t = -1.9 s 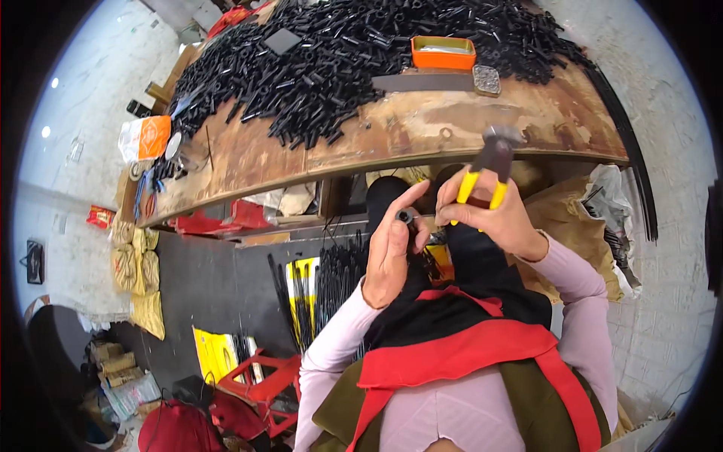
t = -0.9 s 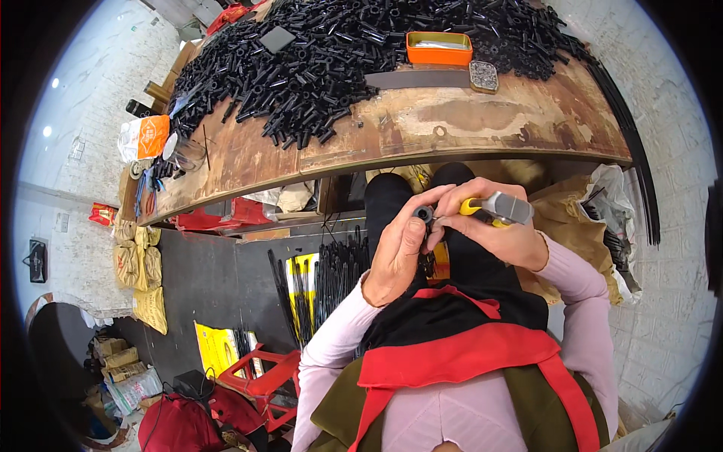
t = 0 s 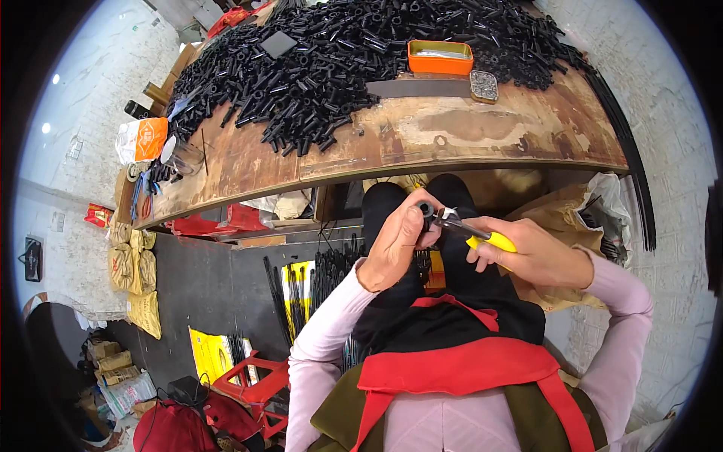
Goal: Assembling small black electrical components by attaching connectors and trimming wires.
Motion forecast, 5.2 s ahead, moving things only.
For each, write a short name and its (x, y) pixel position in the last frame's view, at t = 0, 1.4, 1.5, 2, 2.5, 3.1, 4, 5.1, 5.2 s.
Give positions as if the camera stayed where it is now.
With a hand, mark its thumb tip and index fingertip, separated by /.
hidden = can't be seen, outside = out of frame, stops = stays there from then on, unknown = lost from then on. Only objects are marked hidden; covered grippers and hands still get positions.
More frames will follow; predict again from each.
yellow-handled cutting pliers: (477, 233) (455, 218) (471, 177) (540, 120) (546, 120) (546, 139) stops
black rib assembly with plastic connector: (426, 211) (406, 211) (310, 169) (294, 272) hidden hidden hidden hidden hidden
left hand: (414, 209)/(439, 221) (390, 202)/(419, 199) (266, 154)/(321, 136) (272, 259)/(279, 260) (350, 299)/(344, 300) (492, 275)/(492, 271) (313, 337)/(313, 336) (298, 210)/(305, 210) (301, 206)/(308, 205)
right hand: (481, 249)/(463, 230) (464, 239)/(446, 218) (477, 191)/(464, 175) (551, 129)/(554, 113) (560, 130)/(556, 114) (596, 157)/(590, 144) (448, 243)/(443, 241) (455, 280)/(454, 275) (458, 281)/(458, 275)

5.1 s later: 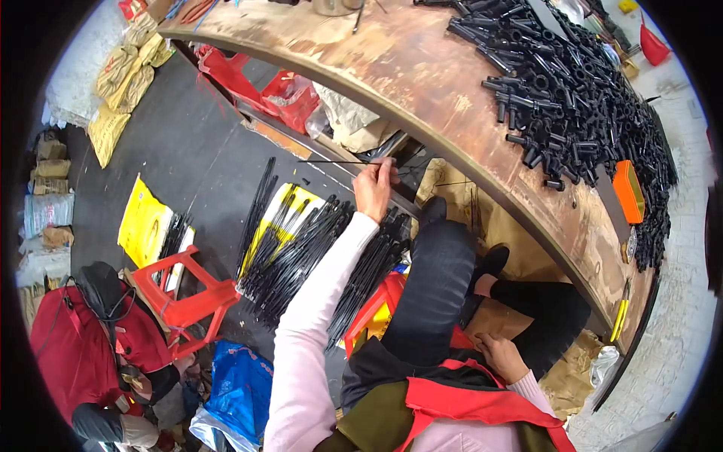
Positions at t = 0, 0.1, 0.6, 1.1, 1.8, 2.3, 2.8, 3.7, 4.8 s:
single thin black rod: (359, 163) (360, 159) (381, 215) hidden hidden hidden hidden hidden hidden
bundle of thin black ribs: hidden hidden hidden hidden (636, 331) (638, 325) (659, 331) (698, 278) (697, 231)
left hand: (388, 161)/(391, 166) (384, 154)/(390, 158) (371, 220)/(376, 223) (351, 199)/(351, 210) (513, 370)/(525, 374) (520, 360)/(531, 361) (507, 350)/(514, 350) (657, 324)/(649, 319) (667, 253)/(664, 252)
right hand: (481, 345)/(481, 339) (481, 346)/(482, 339) (500, 337)/(501, 327) (563, 396)/(558, 383) (627, 334)/(629, 336) (626, 329)/(627, 330) (654, 325)/(653, 328) (708, 255)/(703, 247) (709, 261)/(701, 250)

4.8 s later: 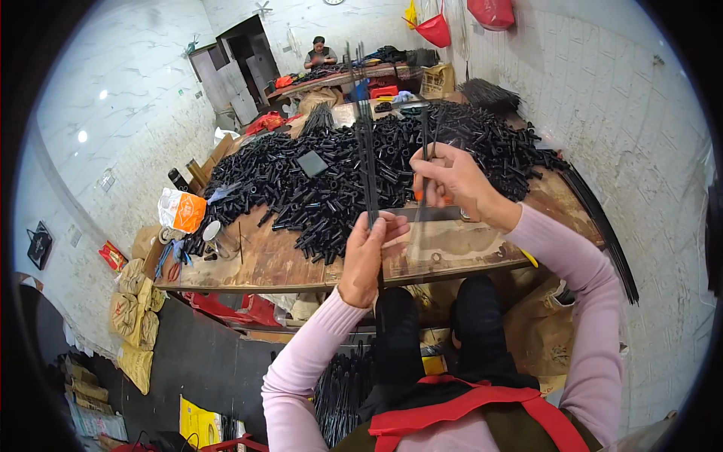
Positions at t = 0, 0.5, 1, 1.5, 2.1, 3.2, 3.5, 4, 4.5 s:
bundle of thin black ribs: (371, 186) (405, 184) (435, 214) (445, 229) (435, 264) (432, 219) (436, 208) (427, 213) (428, 242)
left hand: (379, 219)/(391, 216) (406, 239)/(420, 231) (427, 233)/(452, 235) (437, 248)/(460, 255) (412, 230)/(442, 235) (432, 254)/(435, 235) (441, 263)/(442, 230) (431, 244)/(434, 224) (426, 224)/(428, 214)
right hand: (416, 162)/(416, 167) (437, 112)/(438, 123) (435, 144)/(413, 155) (448, 201)/(422, 209) (437, 314)/(429, 309) (446, 242)/(445, 240) (440, 183)/(441, 182) (437, 180)/(438, 180) (461, 229)/(440, 212)

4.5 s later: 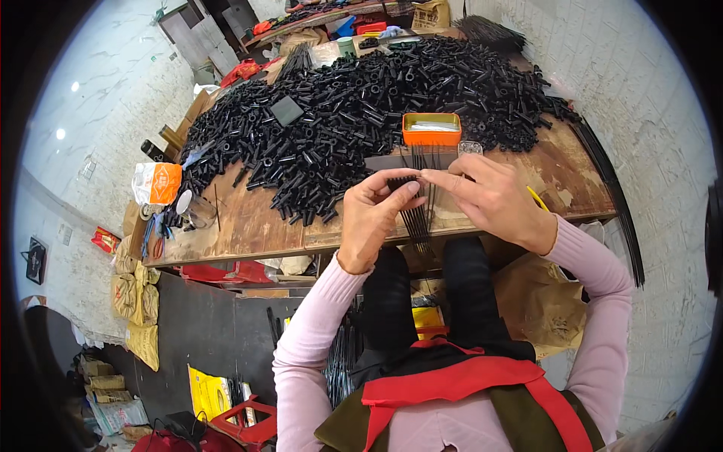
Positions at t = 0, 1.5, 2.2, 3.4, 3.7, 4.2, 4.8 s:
thin silver wire: (423, 174) (420, 182) (397, 189) (432, 278) (432, 274) (431, 265) (435, 254)
left hand: (413, 185)/(416, 172) (414, 196)/(418, 177) (419, 210)/(424, 183) (414, 232)/(439, 207) unknown
right hand: (458, 192)/(430, 173) (446, 191)/(427, 180) (429, 168)/(425, 159) (443, 158)/(432, 149) (442, 158)/(430, 148) (432, 151)/(427, 145) (435, 148)/(426, 143)

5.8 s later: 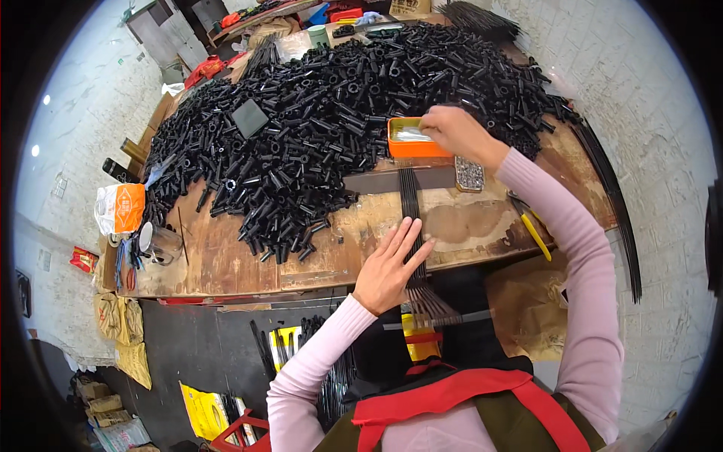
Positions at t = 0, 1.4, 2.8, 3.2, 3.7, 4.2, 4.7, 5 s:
bundle of thin black ribs: (415, 243) (419, 280) (418, 280) (415, 257) (446, 245) (477, 222) (451, 184) (459, 277)
thin silver wire: (436, 318) (425, 414) (429, 401) (430, 294) hidden hidden hidden hidden
thin silver wire: (418, 128) (418, 170) (403, 171) (402, 176) hidden hidden hidden hidden
left hand: (409, 277)/(434, 238) (401, 279)/(435, 246) (401, 280)/(437, 246) (415, 224)/(425, 201) (423, 204)/(424, 193) (482, 293)/(490, 301) (436, 278)/(509, 222) (459, 296)/(460, 271)
right hand: (430, 131)/(423, 126) (445, 172)/(432, 165) (424, 165)/(417, 158) (427, 324)/(402, 288) (435, 279)/(426, 278) (454, 90)/(435, 100) (462, 189)/(474, 177) (481, 220)/(455, 237)

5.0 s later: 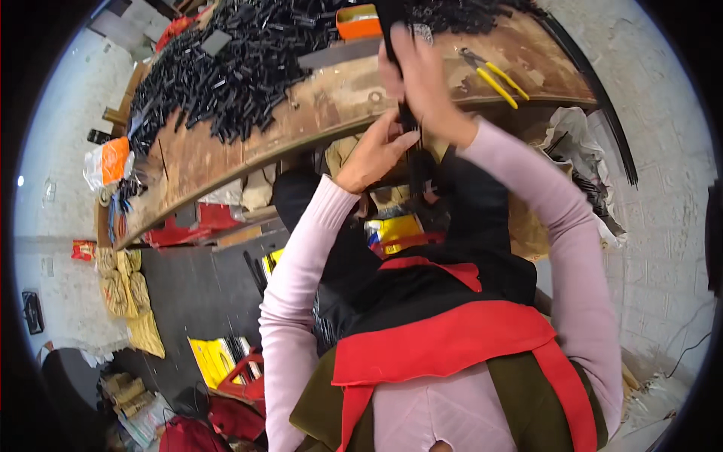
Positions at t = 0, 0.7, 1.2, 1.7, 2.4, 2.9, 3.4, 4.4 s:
bundle of thin black ribs: (406, 107) (394, 155) (386, 153) (384, 153) (388, 157) (454, 256) (407, 258) (413, 264)
black plastic tube connector: hidden hidden hidden (237, 73) (300, 117) (385, 140) (305, 190) (320, 194)
left hand: (417, 139)/(416, 119) (366, 199)/(368, 188) (305, 33)/(307, 29) (248, 75)/(237, 65) (312, 104)/(312, 106) (414, 137)/(415, 129) (313, 171)/(324, 166) (337, 175)/(347, 171)
right hand: (397, 30)/(383, 58) (386, 142)/(381, 144) (381, 159)/(375, 163) (378, 150)/(371, 152) (393, 140)/(378, 149) (377, 189)/(370, 191) (373, 220)/(371, 218) (378, 212)/(377, 209)

